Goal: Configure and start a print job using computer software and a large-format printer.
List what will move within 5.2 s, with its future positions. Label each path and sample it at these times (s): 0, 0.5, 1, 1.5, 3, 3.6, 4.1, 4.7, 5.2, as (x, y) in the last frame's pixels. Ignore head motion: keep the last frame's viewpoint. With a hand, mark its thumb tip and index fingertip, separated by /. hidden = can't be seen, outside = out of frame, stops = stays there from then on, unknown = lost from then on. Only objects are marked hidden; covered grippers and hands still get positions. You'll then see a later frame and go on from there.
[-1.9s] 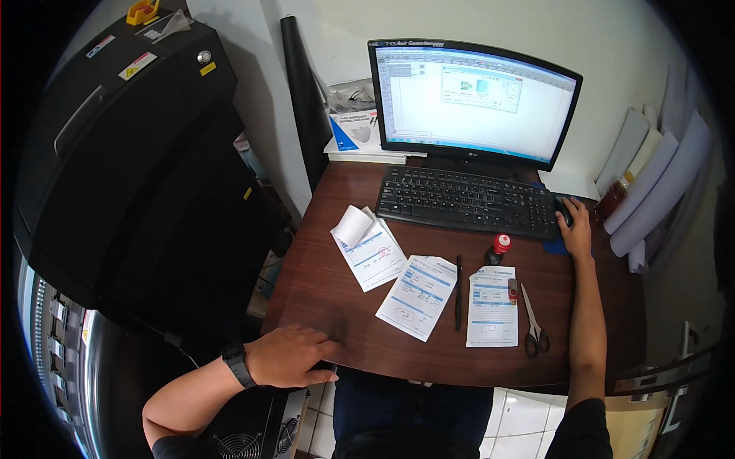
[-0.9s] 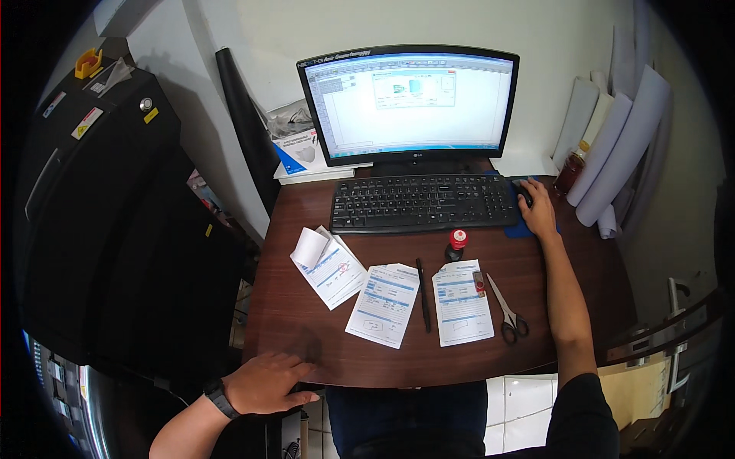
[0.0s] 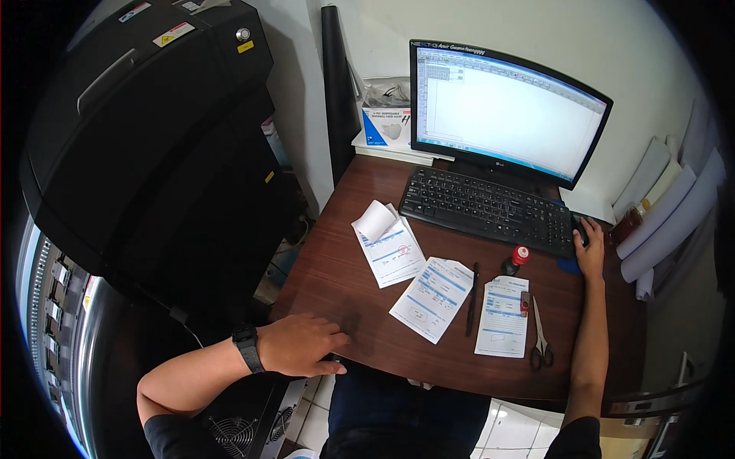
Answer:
white and blue paper order form: (433, 298) (433, 298) (433, 298) (433, 298) (433, 298) (433, 298) (433, 298) (448, 304) (448, 306)
left hand: (342, 371)/(343, 342) (341, 372)/(342, 341) (341, 371)/(342, 342) (342, 373)/(344, 341) (341, 374)/(342, 342) (340, 370)/(342, 342) (356, 344)/(362, 308) (409, 356)/(422, 321) (357, 385)/(351, 367)
right hand: (578, 232)/(584, 217) (579, 234)/(585, 219) (578, 233)/(585, 218) (580, 236)/(585, 221) (578, 236)/(584, 221) (577, 235)/(584, 221) (581, 225)/(596, 212) (586, 229)/(587, 217) (566, 245)/(565, 238)

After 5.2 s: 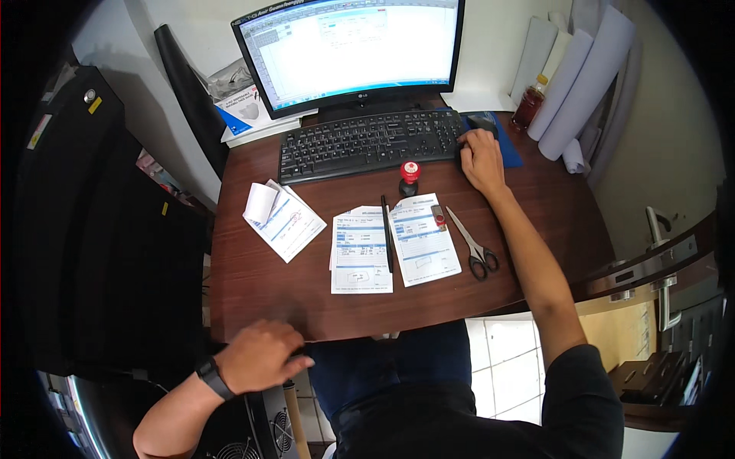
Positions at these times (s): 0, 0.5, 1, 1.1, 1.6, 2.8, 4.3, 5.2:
left hand: (307, 366)/(295, 350) (309, 388)/(296, 366) (302, 368)/(291, 345) (298, 345)/(288, 325) (304, 156)/(291, 151) (329, 182)/(285, 146) stops
right hand: (467, 146)/(463, 140) (459, 147)/(455, 131) (458, 141)/(456, 137) (462, 138)/(461, 134) (477, 136)/(475, 128) (459, 164)/(466, 139) (477, 128)/(484, 131) (477, 130)/(476, 116)

